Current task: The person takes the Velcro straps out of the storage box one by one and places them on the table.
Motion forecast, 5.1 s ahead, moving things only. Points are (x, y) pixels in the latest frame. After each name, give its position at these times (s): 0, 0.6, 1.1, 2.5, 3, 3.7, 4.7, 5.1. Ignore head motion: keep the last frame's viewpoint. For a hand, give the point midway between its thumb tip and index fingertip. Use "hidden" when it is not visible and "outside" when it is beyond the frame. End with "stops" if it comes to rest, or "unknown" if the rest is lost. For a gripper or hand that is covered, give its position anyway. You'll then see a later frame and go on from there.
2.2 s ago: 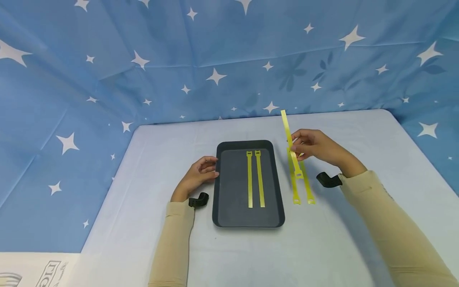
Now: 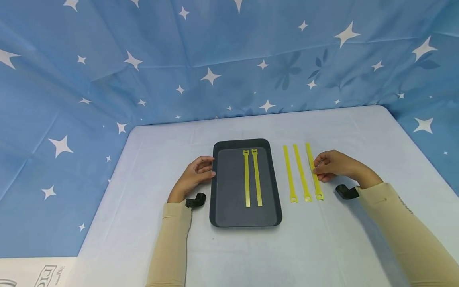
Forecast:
right hand: (317, 172) (320, 160) (310, 151) (275, 151) (265, 155) (254, 162) (248, 169) (247, 170)

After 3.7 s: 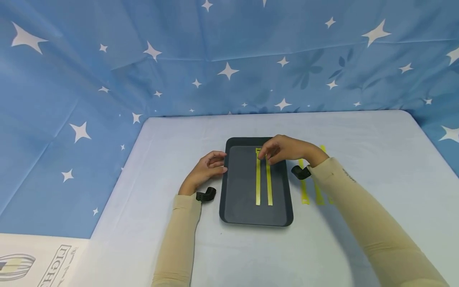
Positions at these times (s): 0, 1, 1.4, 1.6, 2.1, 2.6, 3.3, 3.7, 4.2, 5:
yellow Velcro strap: (258, 177) (258, 177) (257, 176) (256, 176) (251, 167) (257, 151) (287, 143) (303, 144) (322, 147) (340, 157)
right hand: (268, 161) (261, 168) (260, 169) (259, 169) (258, 161) (267, 156) (293, 150) (307, 147) (328, 149) (346, 156)

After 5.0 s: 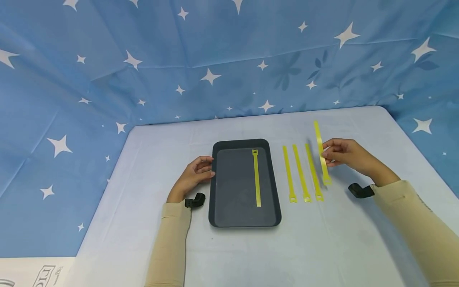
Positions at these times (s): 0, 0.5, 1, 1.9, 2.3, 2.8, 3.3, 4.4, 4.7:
yellow Velcro strap: (321, 154) (324, 164) (325, 171) (314, 152) stops
right hand: (327, 153) (327, 162) (327, 169) (327, 158) (319, 155) (309, 153) (297, 151) (274, 157) (268, 159)

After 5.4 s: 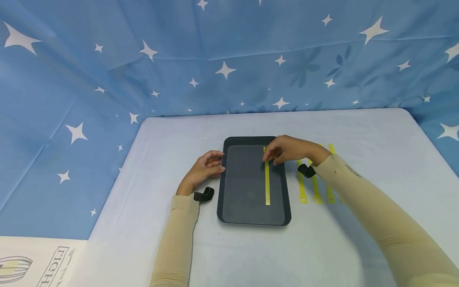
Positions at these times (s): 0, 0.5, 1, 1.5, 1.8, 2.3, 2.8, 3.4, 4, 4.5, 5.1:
yellow Velcro strap: (268, 175) (268, 175) (267, 176) (263, 175) (258, 169) (254, 151) (268, 141) (297, 143) (324, 146) (342, 154) (352, 166)
right hand: (272, 163) (269, 166) (269, 167) (269, 169) (266, 163) (262, 148) (275, 141) (300, 149) (326, 151) (347, 156) (355, 163)

